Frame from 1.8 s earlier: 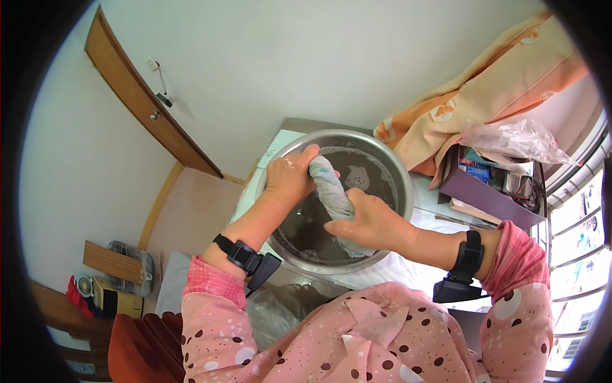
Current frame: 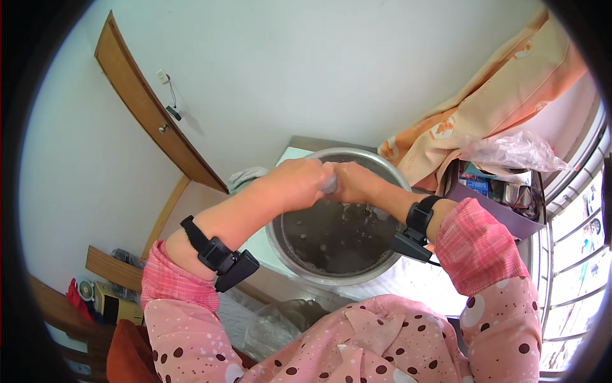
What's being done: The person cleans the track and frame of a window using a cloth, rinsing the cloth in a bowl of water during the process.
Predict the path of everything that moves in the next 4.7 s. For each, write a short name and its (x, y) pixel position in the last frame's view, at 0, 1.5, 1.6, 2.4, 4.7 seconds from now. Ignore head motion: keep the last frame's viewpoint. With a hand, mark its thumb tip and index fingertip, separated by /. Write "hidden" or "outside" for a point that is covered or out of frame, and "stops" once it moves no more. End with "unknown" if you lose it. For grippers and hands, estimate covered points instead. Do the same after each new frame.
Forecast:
gray cloth with teal markings: (330, 185) (329, 194) (331, 196) (323, 215) (573, 257)
left hand: (319, 196)/(328, 167) (328, 208)/(336, 183) (329, 209)/(337, 184) (341, 261)/(341, 249) (601, 227)/(601, 228)
right hand: (327, 194)/(328, 174) (343, 156)/(328, 176) (343, 158)/(328, 179) (327, 220)/(316, 233) (541, 304)/(547, 290)

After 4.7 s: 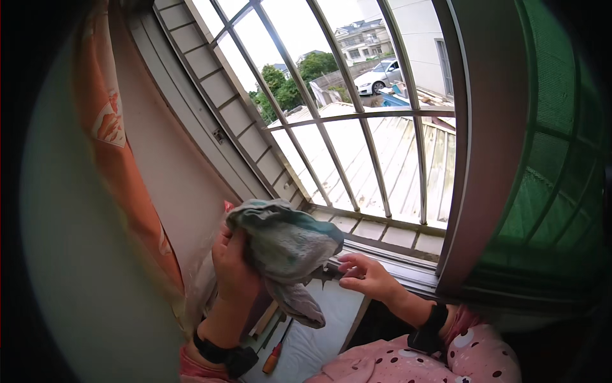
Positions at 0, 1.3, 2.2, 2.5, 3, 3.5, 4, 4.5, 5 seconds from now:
gray cloth with teal markings: (285, 251) (275, 287) (304, 261) (265, 213) (235, 227) (238, 191) (220, 200) (229, 145) (221, 67)
left hand: (243, 219)/(252, 211) (168, 240)/(169, 230) (238, 209)/(237, 200) (160, 148)/(162, 136) (147, 158)/(148, 150) (254, 227)/(255, 195) (190, 165)/(225, 166) (206, 229)/(201, 232) (169, 297)/(167, 298)
right hand: (340, 281)/(339, 258) (382, 296)/(374, 286) (346, 290)/(343, 277) (332, 282)/(320, 286) (308, 266)/(299, 256) (220, 168)/(210, 141) (221, 229)/(221, 181) (221, 110)/(225, 95) (201, 70)/(206, 54)

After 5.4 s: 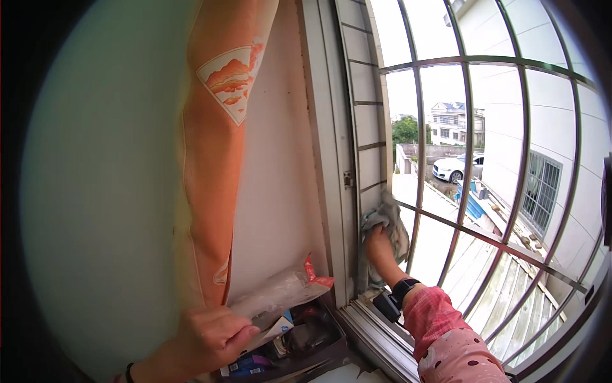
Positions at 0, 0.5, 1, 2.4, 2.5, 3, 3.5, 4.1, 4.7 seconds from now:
gray cloth with teal markings: (386, 232) (374, 98) (385, 231) (391, 282) (387, 281) (385, 332) outside (379, 327) outside
left hand: (252, 329)/(245, 329) (222, 331)/(220, 332) (226, 327)/(220, 328) (274, 344)/(271, 338) (272, 341)/(268, 335) (327, 359)/(323, 354) (333, 356)/(331, 354) (302, 365)/(300, 361) outside
right hand: (371, 237)/(380, 228) (365, 68)/(372, 51) (365, 237)/(374, 220) (390, 258)/(393, 265) (381, 261)/(383, 269) (362, 340)/(368, 331) outside (345, 329)/(352, 317) outside

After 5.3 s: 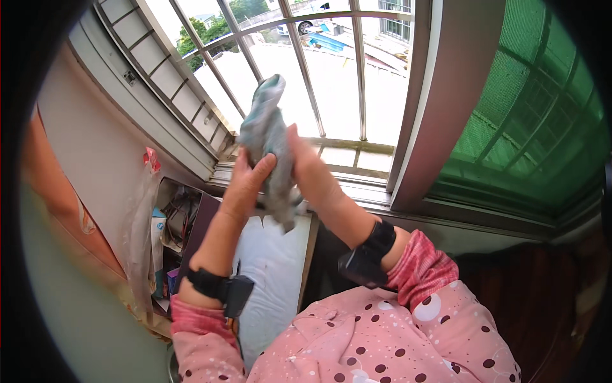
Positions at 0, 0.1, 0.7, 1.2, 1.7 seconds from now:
gray cloth with teal markings: (269, 148) (275, 169) (336, 182) (262, 162) (344, 173)
left hand: (273, 155)/(266, 137) (276, 165)/(273, 146) (365, 207)/(369, 192) (278, 143)/(274, 138) (358, 150)/(355, 130)
right hand: (282, 144)/(275, 136) (270, 166)/(274, 139) (420, 262)/(420, 256) (427, 262)/(426, 256) (437, 283)/(438, 279)

